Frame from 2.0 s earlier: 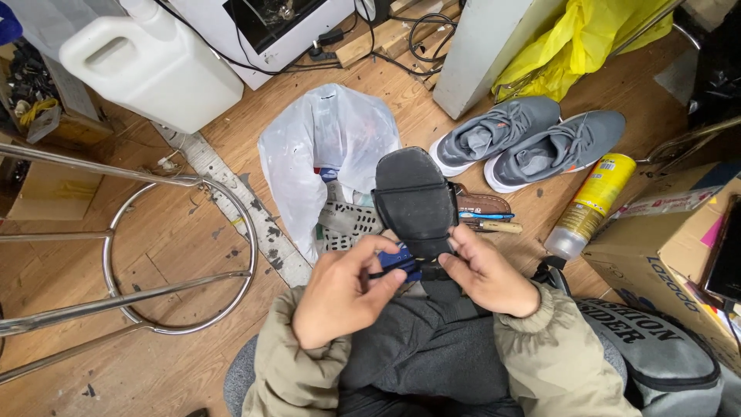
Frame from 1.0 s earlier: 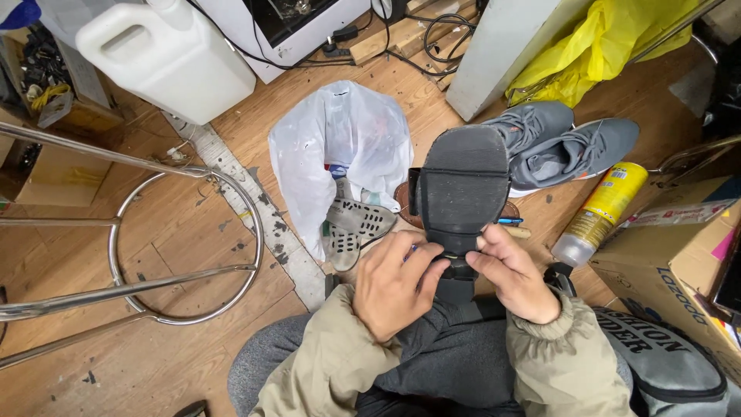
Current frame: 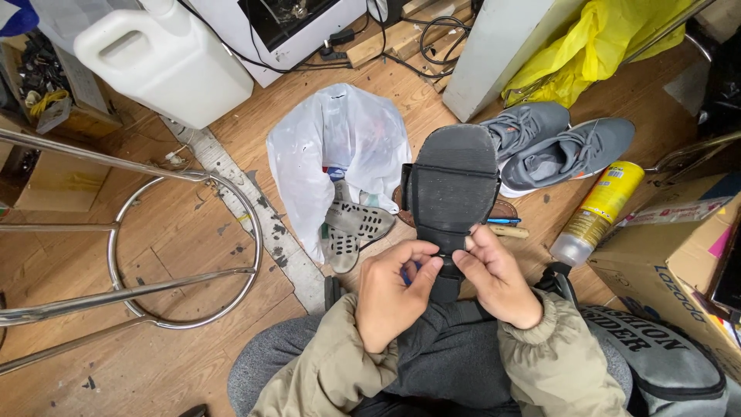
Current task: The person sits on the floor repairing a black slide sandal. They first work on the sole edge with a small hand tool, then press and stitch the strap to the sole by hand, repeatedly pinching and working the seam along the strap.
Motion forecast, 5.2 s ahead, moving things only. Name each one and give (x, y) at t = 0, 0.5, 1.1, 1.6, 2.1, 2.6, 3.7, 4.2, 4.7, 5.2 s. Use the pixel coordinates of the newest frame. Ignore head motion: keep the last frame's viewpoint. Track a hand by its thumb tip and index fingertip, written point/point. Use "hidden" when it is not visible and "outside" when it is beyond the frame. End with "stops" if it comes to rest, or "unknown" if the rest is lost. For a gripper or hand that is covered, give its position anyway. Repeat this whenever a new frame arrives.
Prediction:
black slide sandal: (454, 204) (463, 200) (471, 196) (466, 202) (469, 211) (458, 212) (462, 207) (453, 203) (449, 204) (447, 209)
left hand: (435, 267)/(434, 251) (426, 283)/(435, 261) (443, 285)/(447, 272) (440, 281)/(447, 269) (428, 266)/(440, 262) (435, 265)/(422, 278) (437, 267)/(420, 272) (437, 245)/(432, 254) (427, 267)/(437, 251) (427, 257)/(427, 254)
right hand: (459, 259)/(452, 236) (461, 256)/(454, 216) (465, 259)/(456, 217) (454, 269)/(452, 232) (452, 275)/(457, 246) (440, 273)/(445, 230) (443, 268)/(449, 231) (443, 263)/(443, 222) (451, 270)/(443, 226) (453, 273)/(445, 234)

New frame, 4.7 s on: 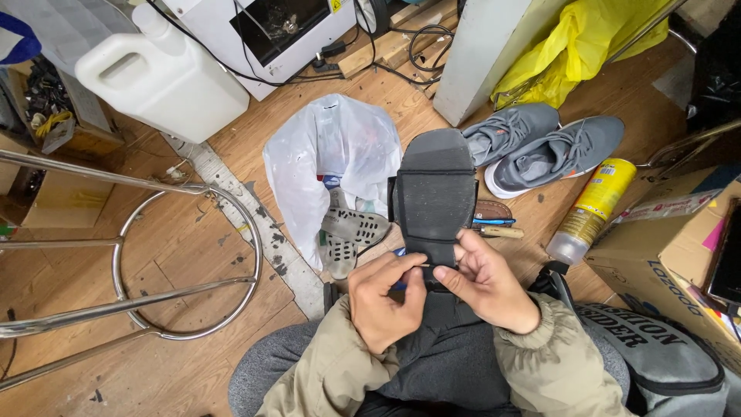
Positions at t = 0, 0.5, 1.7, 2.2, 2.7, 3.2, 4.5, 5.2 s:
black slide sandal: (434, 211) (433, 216) (435, 222) (450, 210) (451, 214) (457, 211) (463, 204) (450, 213)
black cord with brass needle: (424, 266) (426, 268) (379, 272) (434, 259) (432, 260) (420, 250) (429, 261) (427, 269)
left hand: (413, 274)/(422, 257) (414, 264)/(413, 260) (313, 244)/(314, 243) (341, 283)/(352, 258) (421, 255)/(421, 256) (402, 243)/(410, 257) (414, 261)/(430, 253) (418, 262)/(417, 268)
right hand: (439, 275)/(430, 233) (441, 279)/(432, 241) (448, 267)/(434, 235) (456, 266)/(448, 227) (459, 268)/(454, 217) (461, 266)/(460, 219) (440, 269)/(454, 224) (433, 272)/(443, 232)

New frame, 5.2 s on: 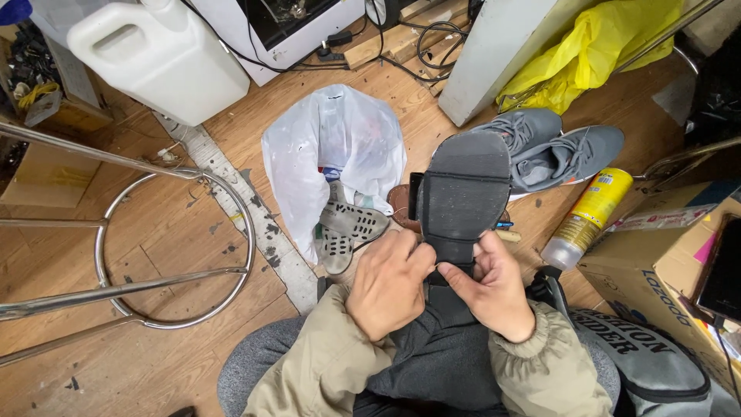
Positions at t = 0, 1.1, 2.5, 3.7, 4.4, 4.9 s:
black slide sandal: (461, 211) (460, 210) (441, 213) (428, 222) (479, 210) (472, 220)
black cord with brass needle: (435, 266) (440, 261) (438, 266) (435, 271) (402, 327) (447, 258)
left hand: (426, 258)/(425, 265) (438, 257)/(434, 256) (433, 265)/(427, 268) (423, 253)/(429, 249) (358, 369)/(358, 374) (439, 259)/(443, 270)
right hand: (439, 269)/(451, 230) (442, 262)/(448, 223) (453, 267)/(439, 235) (456, 273)/(435, 237) (485, 256)/(477, 214) (475, 267)/(470, 235)

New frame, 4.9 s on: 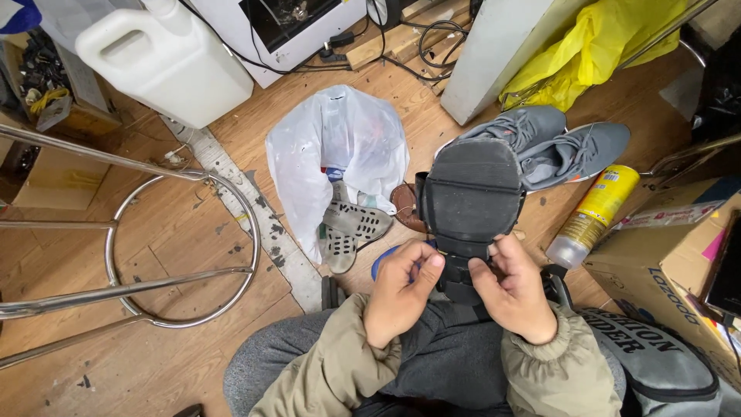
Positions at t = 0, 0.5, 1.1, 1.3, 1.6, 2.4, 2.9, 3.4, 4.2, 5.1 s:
black slide sandal: (470, 217) (477, 205) (477, 206) (481, 206) (465, 209) (445, 216) (448, 214) (450, 220) (460, 211) (465, 213)
black cord with brass needle: (446, 255) (441, 250) (443, 255) (446, 257) (444, 265) (436, 275) (440, 277) (440, 294) (442, 263) (448, 267)
left hand: (437, 257)/(442, 268) (441, 268)/(437, 280) (449, 267)/(433, 265) (438, 261)/(440, 251) (428, 266)/(446, 260) (421, 277)/(419, 276) (431, 282)/(429, 278) (423, 287)/(430, 290) (436, 261)/(430, 266) (430, 271)/(437, 259)
right hand: (474, 264)/(469, 232) (475, 261)/(472, 221) (453, 268)/(468, 217) (457, 266)/(471, 220) (446, 270)/(457, 228) (447, 282)/(448, 232) (451, 285)/(447, 230) (454, 287)/(446, 233) (452, 275)/(454, 229) (468, 279)/(462, 223)

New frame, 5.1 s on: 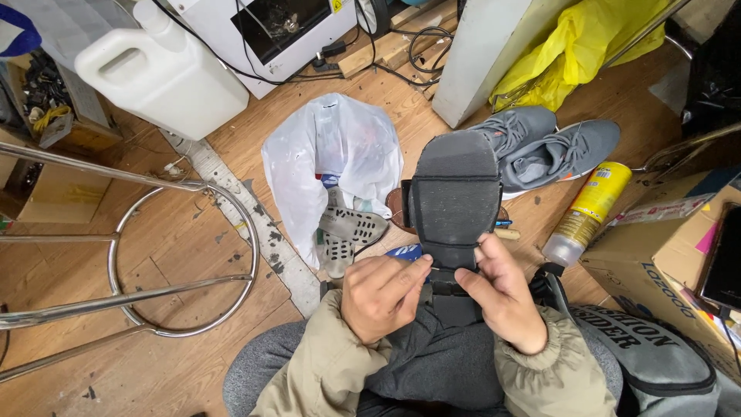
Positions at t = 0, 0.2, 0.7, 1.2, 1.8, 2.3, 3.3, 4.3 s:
black slide sandal: (454, 214) (439, 218) (428, 222) (434, 220) (438, 222) (451, 219) (455, 217) (470, 210)
black cord with brass needle: (438, 269) (434, 271) (434, 274) (437, 279) (438, 280) (386, 285) (437, 262) (437, 269)
left hand: (421, 272)/(426, 260) (416, 273)/(424, 262) (424, 275)/(422, 281) (429, 285)/(434, 274) (429, 279)/(429, 280) (317, 265)/(328, 268) (431, 270)/(424, 260) (428, 284)/(423, 275)
right hand: (460, 280)/(452, 225) (454, 281)/(444, 233) (451, 276)/(433, 245) (460, 275)/(442, 247) (463, 279)/(442, 247) (478, 274)/(457, 234) (460, 276)/(457, 230) (453, 277)/(462, 228)

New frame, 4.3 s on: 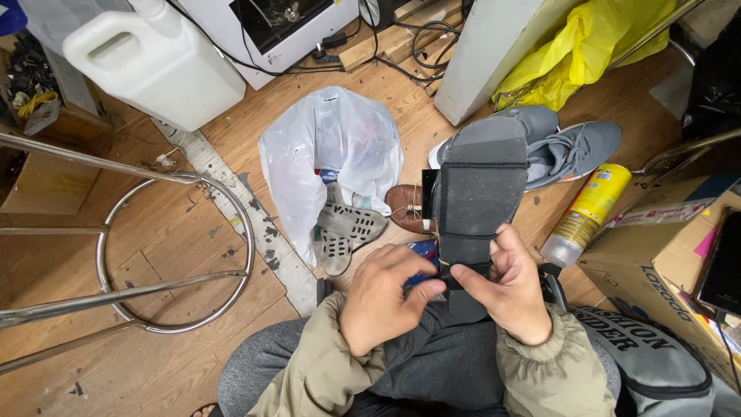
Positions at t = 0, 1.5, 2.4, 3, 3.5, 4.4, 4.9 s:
black slide sandal: (477, 208) (431, 191) (445, 196) (446, 197) (450, 198) (451, 197) (459, 196)
black cord with brass needle: (443, 268) (425, 252) (431, 265) (436, 268) (440, 271) (434, 263) (438, 257)
left hand: (434, 283)/(429, 274) (419, 258)/(415, 255) (424, 270)/(421, 263) (428, 273)/(423, 267) (428, 278)/(424, 273) (429, 272)/(421, 267) (428, 269)/(425, 265)
right hand: (458, 276)/(468, 227) (428, 253)/(424, 200) (443, 270)/(440, 210) (447, 278)/(440, 209) (456, 281)/(443, 213) (443, 273)/(441, 209) (440, 263)/(450, 208)

